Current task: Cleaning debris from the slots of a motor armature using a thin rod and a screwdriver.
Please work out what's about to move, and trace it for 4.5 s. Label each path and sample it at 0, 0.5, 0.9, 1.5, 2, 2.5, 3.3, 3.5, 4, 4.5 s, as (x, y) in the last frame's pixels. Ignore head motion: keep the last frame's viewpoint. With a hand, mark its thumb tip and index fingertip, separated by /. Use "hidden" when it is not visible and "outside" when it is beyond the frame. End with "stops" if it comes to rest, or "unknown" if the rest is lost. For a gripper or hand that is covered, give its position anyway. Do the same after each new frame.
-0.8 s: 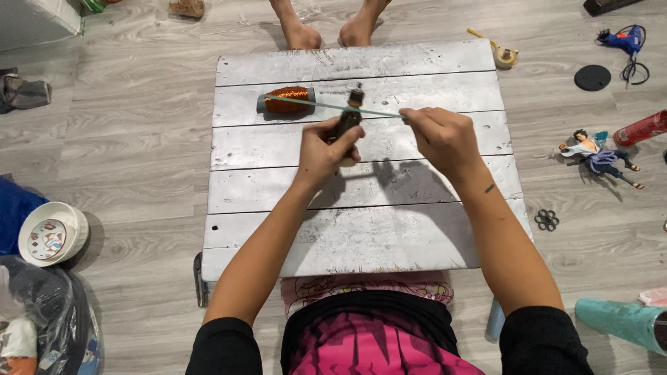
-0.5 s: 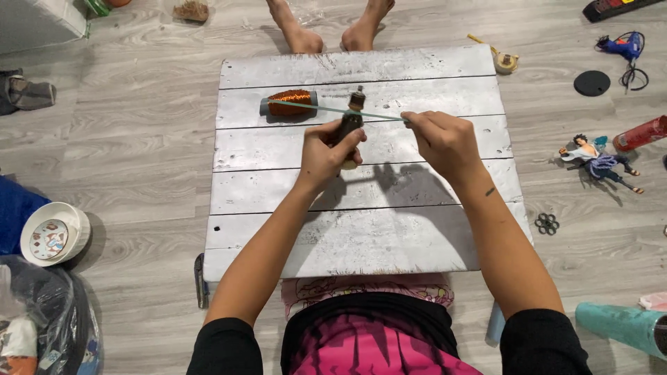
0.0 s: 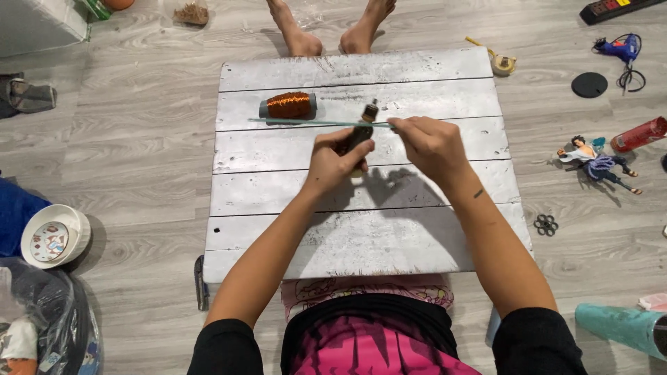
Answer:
dark metal motor armature: (361, 134) (360, 134) (358, 145) (370, 151) stops
thin green blade-like rod: (323, 122) (311, 112) (503, 67) (389, 140) (384, 141) (381, 148) (379, 141) (374, 114) (380, 143) (377, 134)
left hand: (370, 142)/(371, 141) (369, 140)/(367, 143) (364, 161)/(362, 140) stops
right hand: (397, 122)/(391, 123) (390, 121)/(384, 123) (492, 139)/(480, 128) (406, 211)/(401, 178) (402, 213)/(397, 178) (397, 222)/(393, 186) (395, 212)/(392, 178) (392, 184)/(388, 152) (401, 215)/(394, 179) (397, 212)/(393, 174)

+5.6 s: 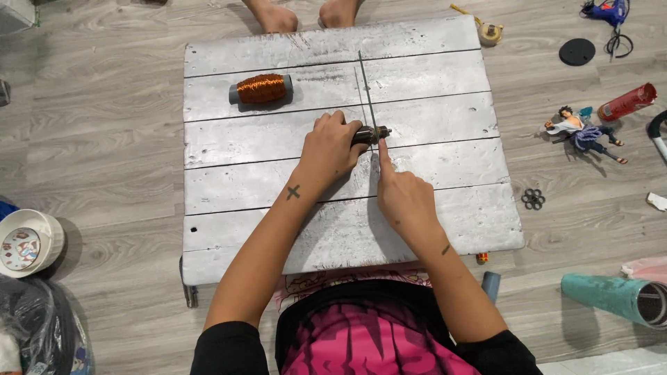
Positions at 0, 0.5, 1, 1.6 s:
thin green blade-like rod: (369, 99) (375, 129) (375, 139) (376, 130)
right hand: (390, 181)/(384, 141) (399, 210)/(393, 169) (397, 222)/(389, 177) (394, 217)/(390, 174)

